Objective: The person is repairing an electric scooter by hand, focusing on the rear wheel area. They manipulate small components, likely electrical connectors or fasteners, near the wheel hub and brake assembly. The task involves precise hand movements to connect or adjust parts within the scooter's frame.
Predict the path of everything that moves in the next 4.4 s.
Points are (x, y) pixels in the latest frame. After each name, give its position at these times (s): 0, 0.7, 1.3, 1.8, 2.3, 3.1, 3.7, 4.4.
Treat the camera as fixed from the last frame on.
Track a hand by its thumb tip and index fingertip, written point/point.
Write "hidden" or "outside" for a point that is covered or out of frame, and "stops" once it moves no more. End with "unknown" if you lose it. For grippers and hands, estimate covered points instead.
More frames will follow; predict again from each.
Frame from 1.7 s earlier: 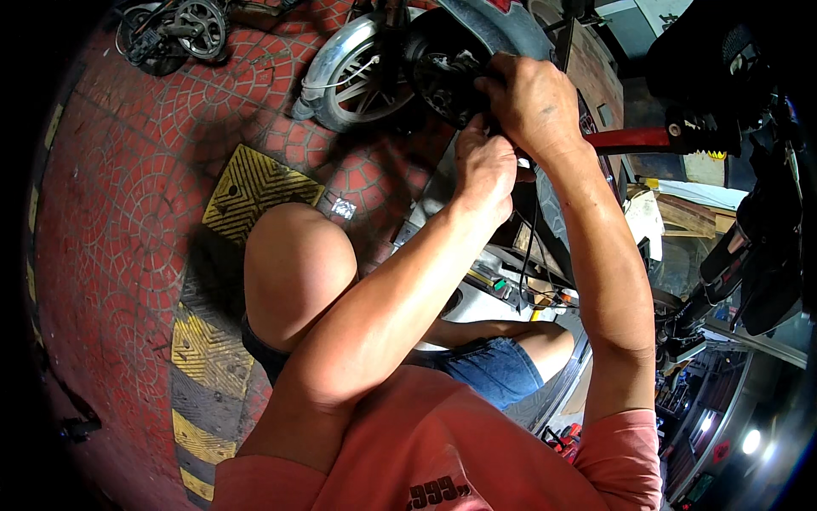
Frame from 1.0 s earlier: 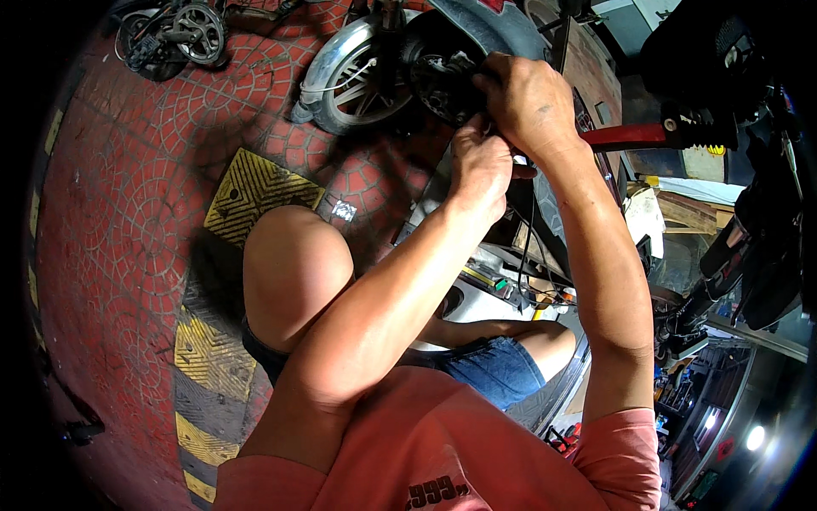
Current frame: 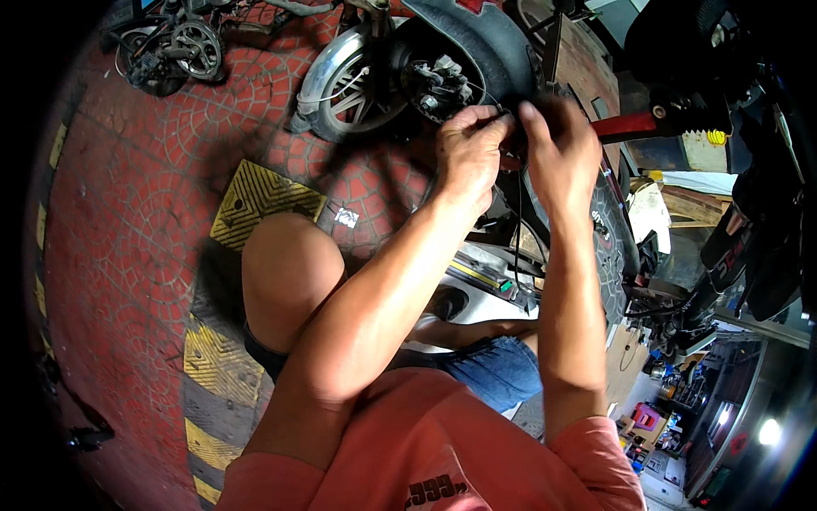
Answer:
thin black brake cable with metal end: (506, 112) (514, 142) (474, 93) (469, 94) (470, 91) stops
left hand: (511, 114)/(508, 114) (442, 81)/(447, 64) (451, 81)/(461, 70) stops
right hand: (527, 107)/(536, 107) (518, 164)/(513, 147) (477, 96)/(481, 97) (471, 98)/(477, 99) (473, 92)/(477, 95) stops

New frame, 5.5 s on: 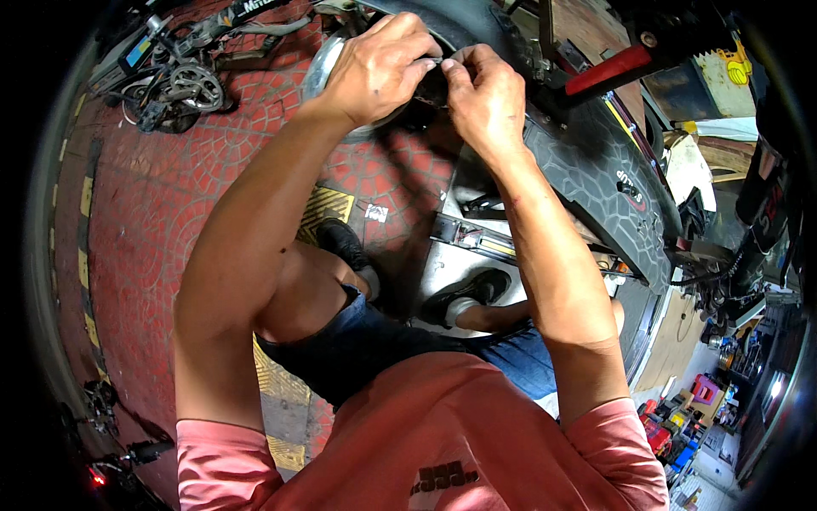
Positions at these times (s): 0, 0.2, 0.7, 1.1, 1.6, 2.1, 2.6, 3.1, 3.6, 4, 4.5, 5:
thin black brake cable with metal end: (443, 60) (446, 61) (446, 63) (447, 65) (447, 67) (445, 64) (441, 65) (463, 84) (514, 210) (477, 145) (462, 107) (468, 98)
left hand: (428, 61)/(435, 49) (436, 64)/(443, 50) (427, 62)/(432, 48) (422, 60)/(428, 44) (420, 61)/(416, 47) (423, 62)/(418, 49) (414, 61)/(408, 48) (406, 59)/(408, 40) (417, 59)/(418, 44) (412, 46)/(414, 63) (414, 46)/(418, 55) (455, 48)/(452, 54)
right hand: (452, 61)/(457, 66) (454, 61)/(458, 65) (438, 68)/(439, 73) (453, 82)/(462, 75) (450, 70)/(461, 73) (451, 67)/(456, 71) (443, 69)/(450, 70) (457, 117)/(466, 100) (520, 231)/(523, 220) (508, 193)/(506, 181) (480, 142)/(491, 125) (478, 113)/(483, 106)

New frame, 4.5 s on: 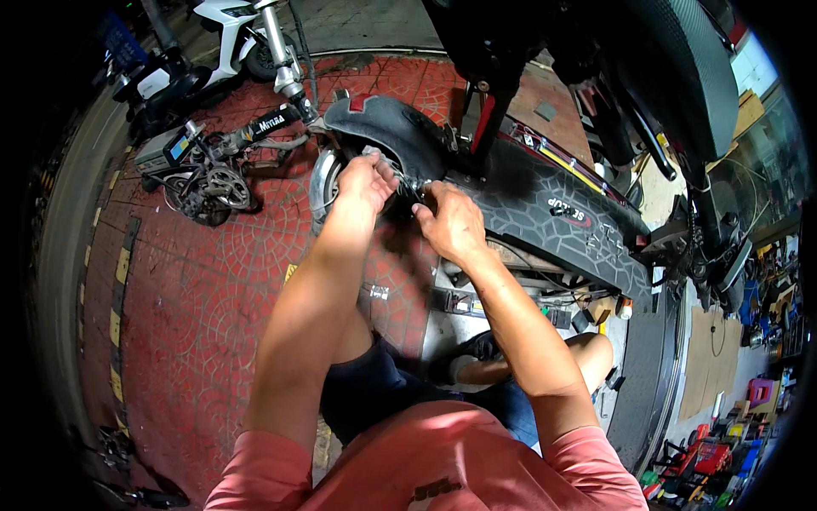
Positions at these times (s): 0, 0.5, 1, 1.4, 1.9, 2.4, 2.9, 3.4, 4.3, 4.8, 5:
thin black brake cable with metal end: (408, 187) (405, 178) (435, 151) (492, 177) (507, 183) (504, 186) (504, 186) (500, 182) (491, 175) (497, 175) (499, 175)
left hand: (372, 150)/(375, 156) (388, 145)/(388, 150) (433, 163)/(435, 157) (481, 184)/(484, 182) (501, 200)/(500, 186) (502, 201)/(496, 183) (503, 195)/(495, 180) (499, 188)/(493, 178) (485, 180)/(481, 178) (487, 184)/(484, 181) (490, 185)/(487, 183)
right hand: (418, 207)/(427, 194) (412, 187)/(417, 181) (444, 154)/(434, 137) (507, 176)/(507, 167) (517, 182)/(528, 181) (512, 178)/(528, 187) (508, 177)/(531, 189) (505, 168)/(530, 187) (497, 159)/(527, 182) (502, 186)/(502, 170) (504, 187)/(504, 172)

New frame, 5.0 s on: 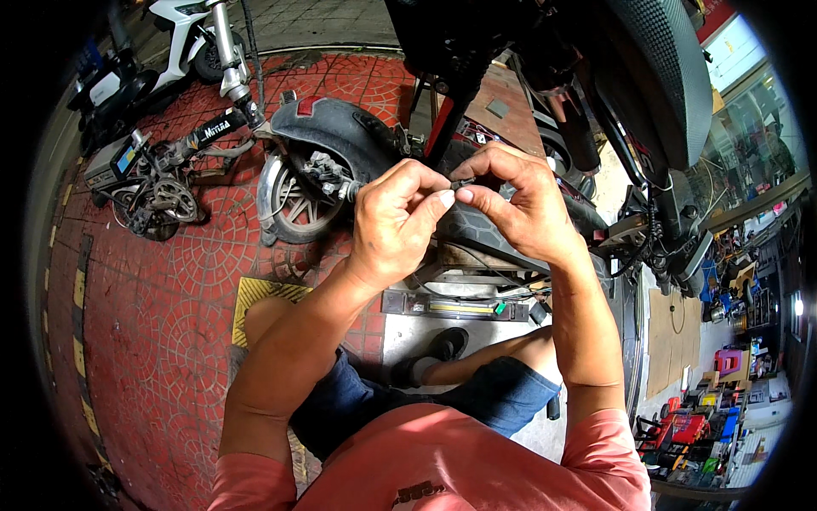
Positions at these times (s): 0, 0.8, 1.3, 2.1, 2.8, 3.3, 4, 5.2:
thin black brake cable with metal end: (458, 184) (463, 189) (460, 194) (464, 198) (463, 202) (436, 182) (354, 280) (312, 323)
left hand: (448, 194)/(445, 192) (448, 200)/(446, 194) (451, 200)/(450, 197) (449, 205)/(449, 202) (447, 208)/(448, 206) (418, 183)/(421, 180) (290, 242)/(297, 232) (264, 323)/(297, 337)
right hand: (463, 196)/(464, 181) (469, 198)/(472, 187) (467, 199)/(478, 194) (467, 209)/(478, 195) (464, 213)/(472, 202) (436, 208)/(430, 197) (386, 304)/(388, 296) (340, 325)/(343, 313)

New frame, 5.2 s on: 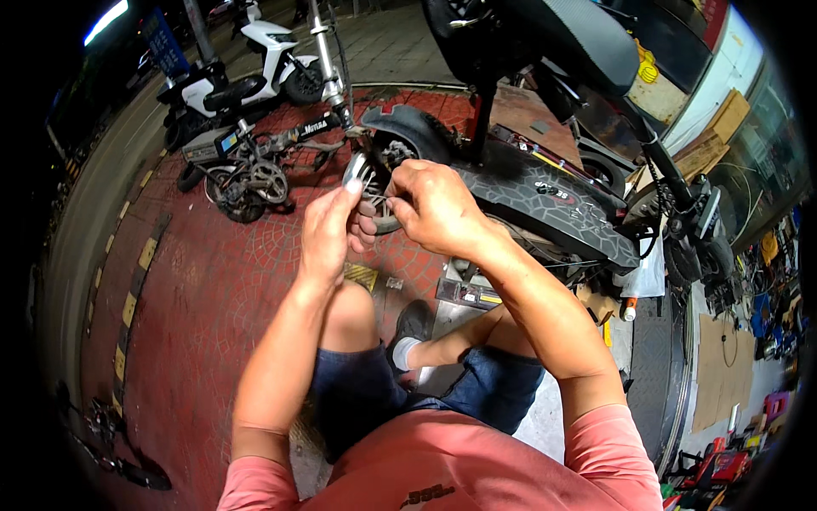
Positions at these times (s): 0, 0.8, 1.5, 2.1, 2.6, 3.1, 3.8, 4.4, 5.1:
thin black brake cable with metal end: (378, 195) (378, 221) (378, 223) (389, 240) (374, 246) (397, 256) (405, 208) (413, 153) (416, 156)
left hand: (349, 181)/(365, 209) (368, 206)/(365, 223) (360, 217)/(368, 228) (378, 253)/(377, 244) (371, 225)/(384, 259) (390, 269)/(384, 270) (389, 207)/(394, 191) (404, 153)/(410, 157) (411, 149)/(411, 157)
right hand: (396, 202)/(399, 195) (391, 218)/(396, 215) (388, 231)/(393, 228) (395, 242)/(404, 242) (399, 252)/(408, 242) (407, 256)/(417, 257) (412, 212)/(413, 223) (418, 155)/(425, 153) (417, 161)/(425, 158)

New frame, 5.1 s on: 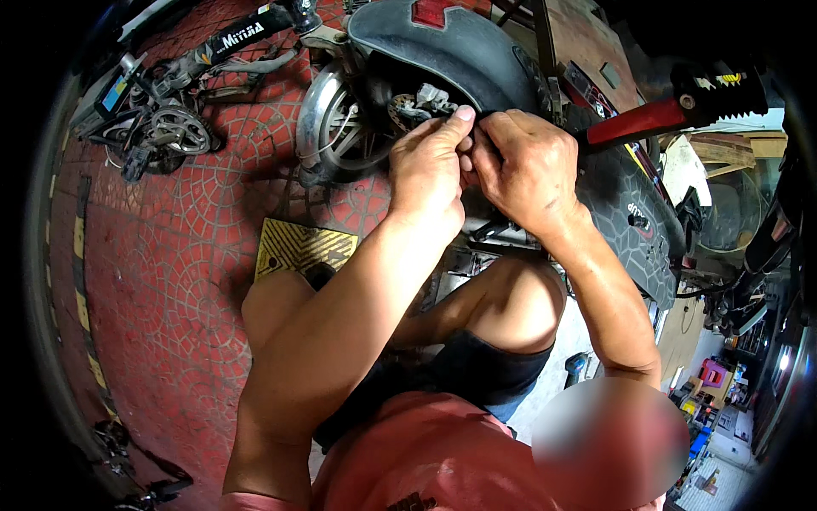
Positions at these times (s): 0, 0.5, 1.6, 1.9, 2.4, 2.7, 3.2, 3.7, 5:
thin black brake cable with metal end: (475, 130) (469, 129) (474, 126) (473, 124) (477, 118) (478, 118) (469, 113) stops
left hand: (463, 109)/(463, 128) (454, 107)/(460, 118) (458, 107)/(461, 123) (461, 105)/(460, 122) (463, 102)/(467, 112) (463, 103)/(469, 115) (442, 121)/(444, 95) (448, 115)/(450, 102) (449, 112)/(452, 99)
right hand: (478, 144)/(497, 144) (470, 139)/(492, 141) (479, 132)/(492, 136) (480, 131)/(492, 133) (481, 129)/(488, 132) (483, 125)/(487, 132) (480, 120)/(484, 125) (480, 119)/(480, 121) (483, 107)/(474, 135)

